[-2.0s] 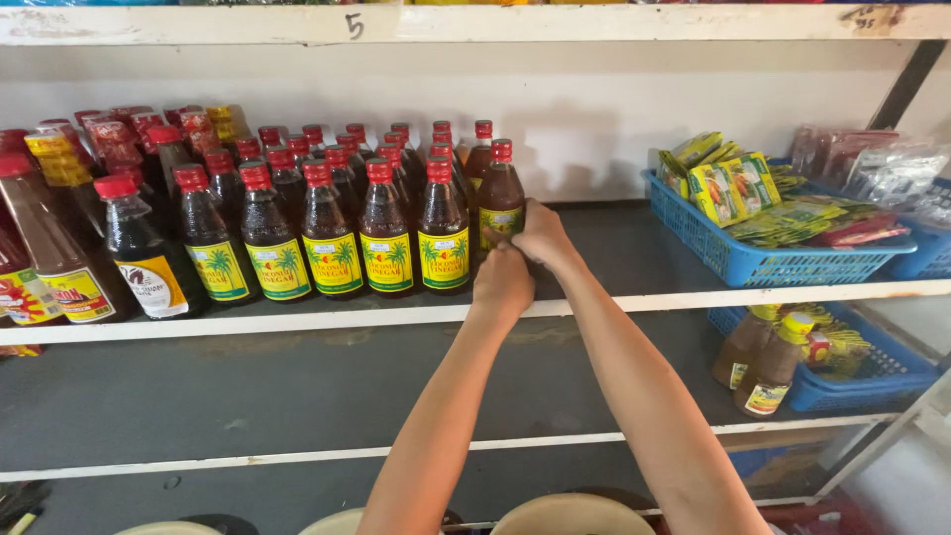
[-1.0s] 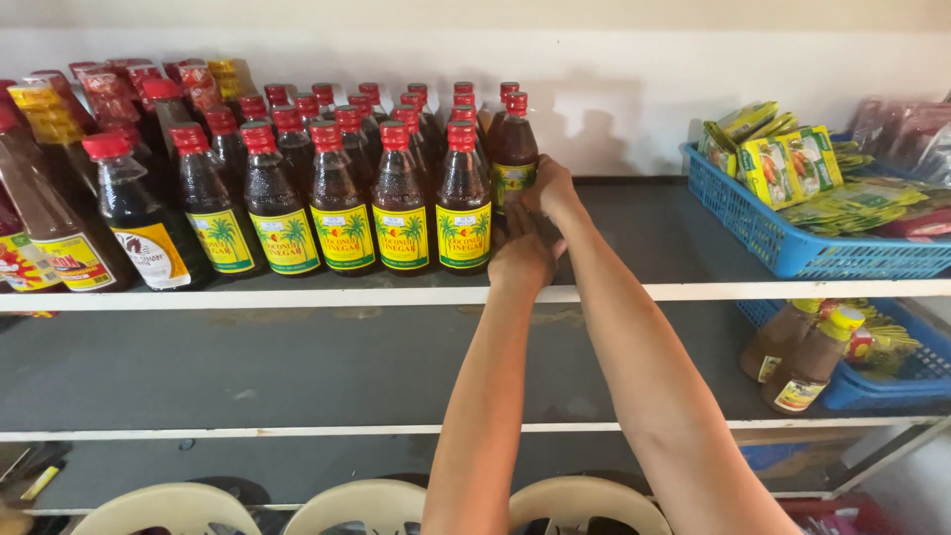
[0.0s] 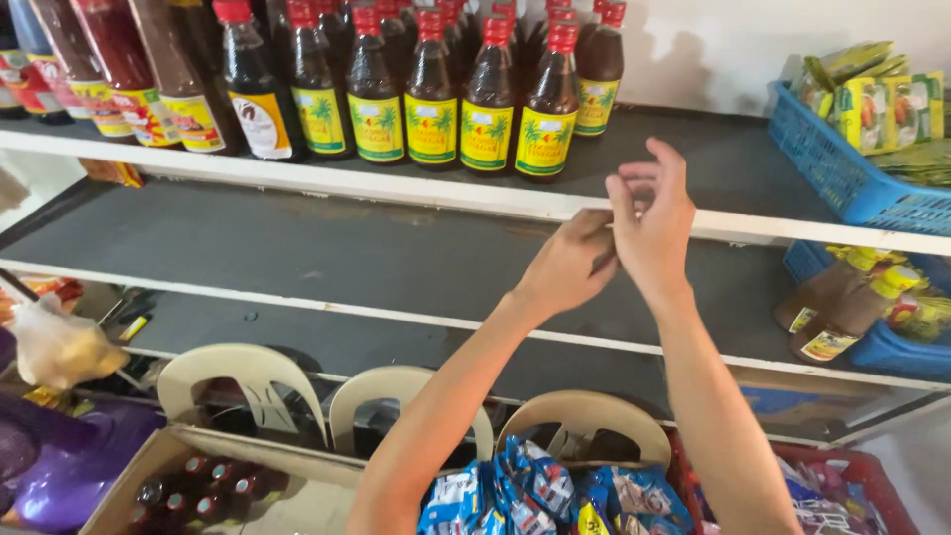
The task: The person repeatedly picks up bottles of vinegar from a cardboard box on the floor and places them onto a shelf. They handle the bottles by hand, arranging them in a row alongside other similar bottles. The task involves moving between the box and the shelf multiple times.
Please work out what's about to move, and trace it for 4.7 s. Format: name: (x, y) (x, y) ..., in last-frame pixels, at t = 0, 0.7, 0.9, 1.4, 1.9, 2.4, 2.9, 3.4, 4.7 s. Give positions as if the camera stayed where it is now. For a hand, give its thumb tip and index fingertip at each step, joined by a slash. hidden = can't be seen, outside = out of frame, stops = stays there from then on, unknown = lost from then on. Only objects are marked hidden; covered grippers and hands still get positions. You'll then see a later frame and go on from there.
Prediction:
red-capped vinegar bottle with yellow label: hidden (211, 500) (211, 500) (211, 500) (211, 500) (211, 500) (211, 500) (211, 500) (180, 469)
left hand: (614, 258)/(618, 244) (338, 490)/(339, 470) (324, 507)/(327, 489) (323, 526)/(332, 510) outside outside outside outside/(251, 518) (177, 479)/(200, 468)
right hand: (610, 182)/(642, 145) (346, 463)/(352, 446) (338, 488)/(346, 474) (330, 518)/(335, 504) outside outside outside/(238, 532) (214, 506)/(247, 474) (183, 471)/(209, 446)

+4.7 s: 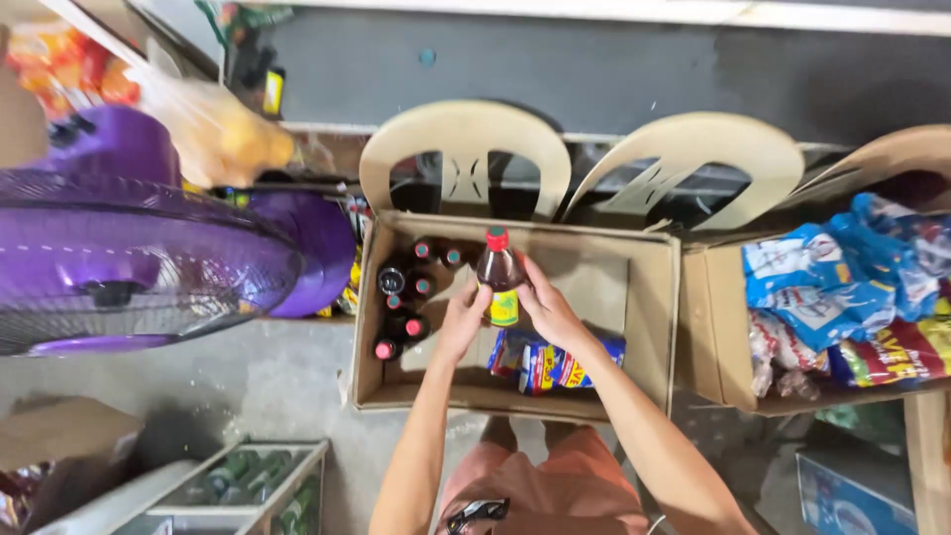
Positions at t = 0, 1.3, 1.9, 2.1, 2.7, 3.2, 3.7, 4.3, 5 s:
red-capped vinegar bottle with yellow label: (501, 281) (841, 315) (945, 312) outside outside outside outside outside outside
left hand: (496, 290)/(495, 273) (838, 330)/(818, 317) outside/(936, 333) outside outside outside unknown
right hand: (517, 284)/(518, 252) (916, 328)/(859, 289) outside outside outside outside unknown

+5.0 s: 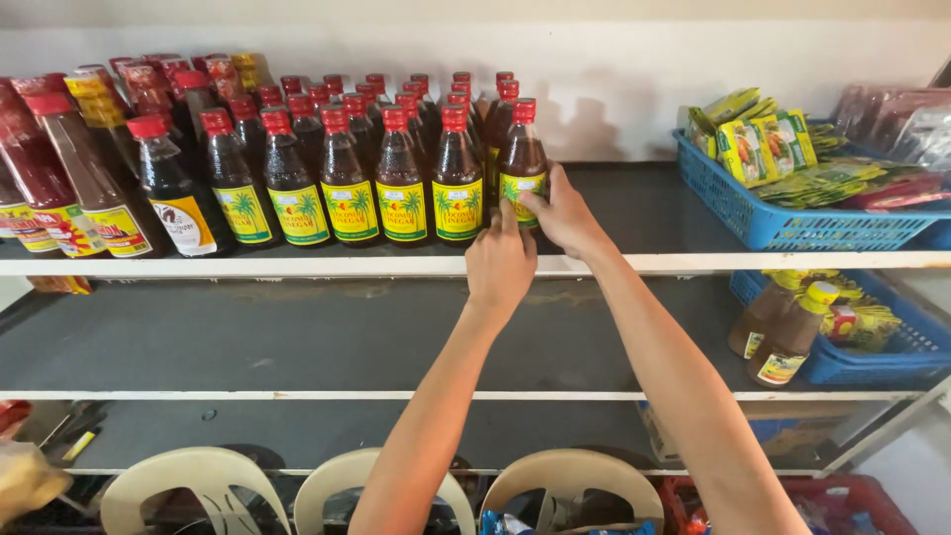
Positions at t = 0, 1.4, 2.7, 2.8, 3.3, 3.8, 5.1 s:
left hand: (525, 232)/(504, 199) (520, 244)/(510, 205) (518, 248)/(511, 233) (511, 258)/(511, 235) outside outside outside
right hand: (523, 193)/(538, 162) (523, 202)/(526, 198) (526, 206)/(526, 203) (522, 240)/(519, 233) outside outside outside

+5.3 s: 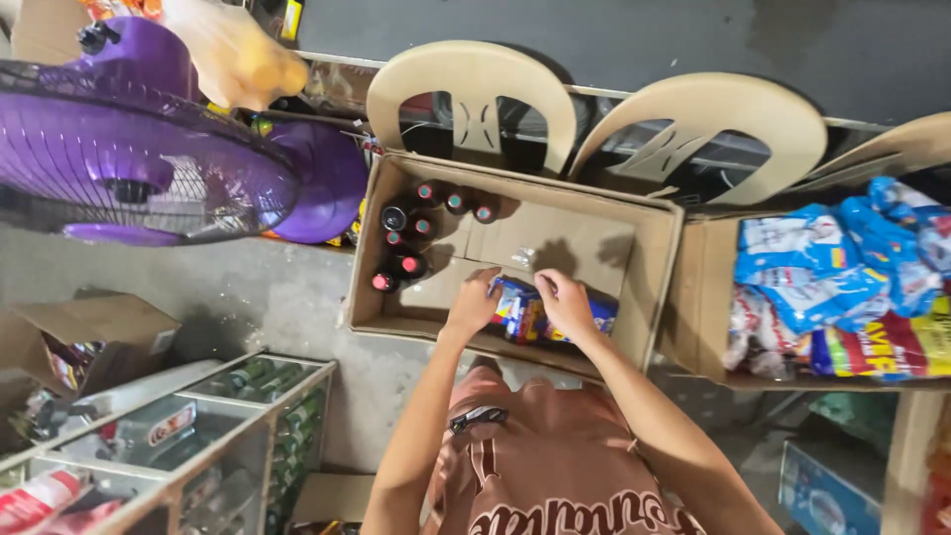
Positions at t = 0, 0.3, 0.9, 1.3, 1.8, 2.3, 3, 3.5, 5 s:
red-capped vinegar bottle with yellow label: (486, 210) (486, 210) (486, 210) (486, 204) (471, 213) (488, 212) (578, 254) (718, 319) outside
left hand: (500, 285)/(499, 266) (475, 260)/(472, 237) (472, 243)/(473, 209) (481, 240)/(481, 211) (463, 246)/(469, 204) (481, 240)/(483, 194) (560, 263)/(573, 257) (706, 332)/(706, 337) outside
right hand: (536, 280)/(536, 275) (509, 257)/(512, 252) (481, 224)/(489, 198) (486, 222)/(483, 211) (491, 223)/(475, 200) (495, 198)/(493, 162) (604, 270)/(606, 245) (759, 348)/(756, 319) outside

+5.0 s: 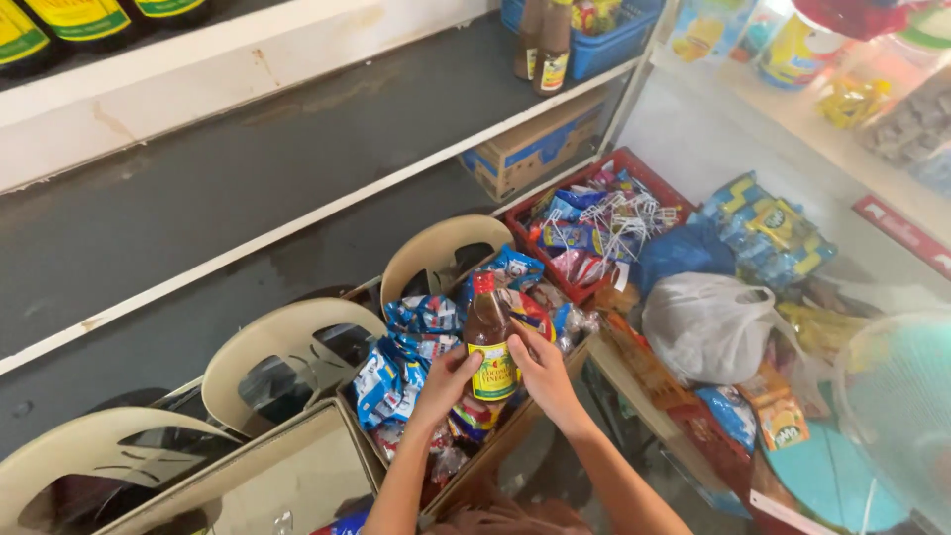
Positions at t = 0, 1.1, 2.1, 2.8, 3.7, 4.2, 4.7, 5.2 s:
red-capped vinegar bottle with yellow label: (490, 339) (420, 189) outside outside outside outside outside hidden
left hand: (477, 355)/(489, 354) (428, 202)/(413, 181) outside outside outside (374, 255)/(348, 241) (388, 394)/(358, 396) (334, 510)/(311, 502)
right hand: (511, 337)/(504, 320) (446, 216)/(442, 147) outside outside outside (405, 244)/(394, 198) (436, 390)/(411, 373) (371, 507)/(356, 487)

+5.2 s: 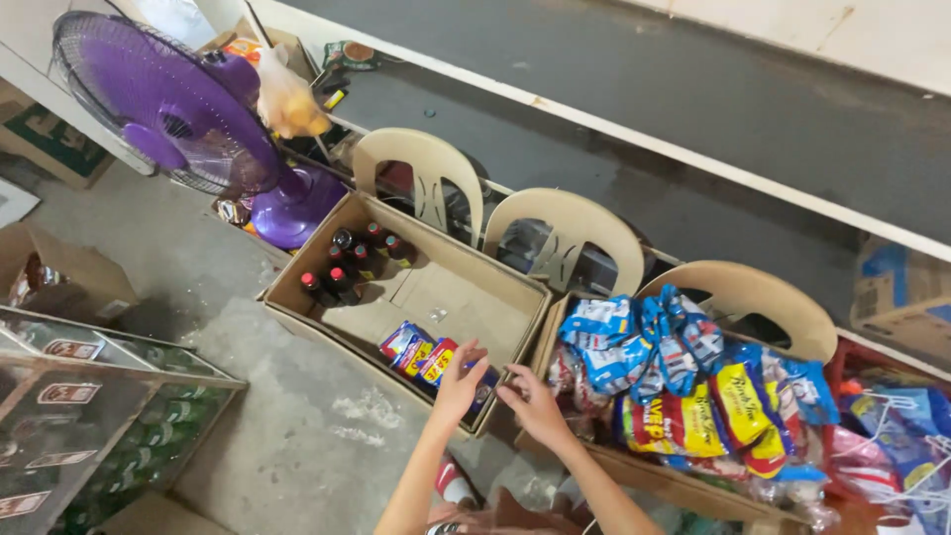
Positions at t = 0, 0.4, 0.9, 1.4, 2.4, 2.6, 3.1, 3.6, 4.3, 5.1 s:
red-capped vinegar bottle with yellow label: (400, 251) (400, 251) (400, 251) (400, 251) (400, 251) (400, 251) (415, 251) (401, 251) (347, 223) (455, 300)
left hand: (483, 361)/(477, 340) (413, 360)/(415, 346) (388, 335)/(393, 328) (366, 294)/(372, 292) (391, 268)/(397, 249) (392, 265)/(405, 244) (395, 262)/(403, 241) (377, 268)/(395, 239) (340, 240)/(354, 203) (435, 282)/(460, 272)
right hand: (500, 391)/(506, 368) (432, 368)/(428, 363) (423, 325)/(420, 325) (400, 290)/(400, 292) (399, 260)/(418, 249) (405, 252)/(429, 234) (408, 272)/(412, 257) (403, 258)/(408, 251) (345, 229)/(364, 199) (440, 323)/(470, 303)

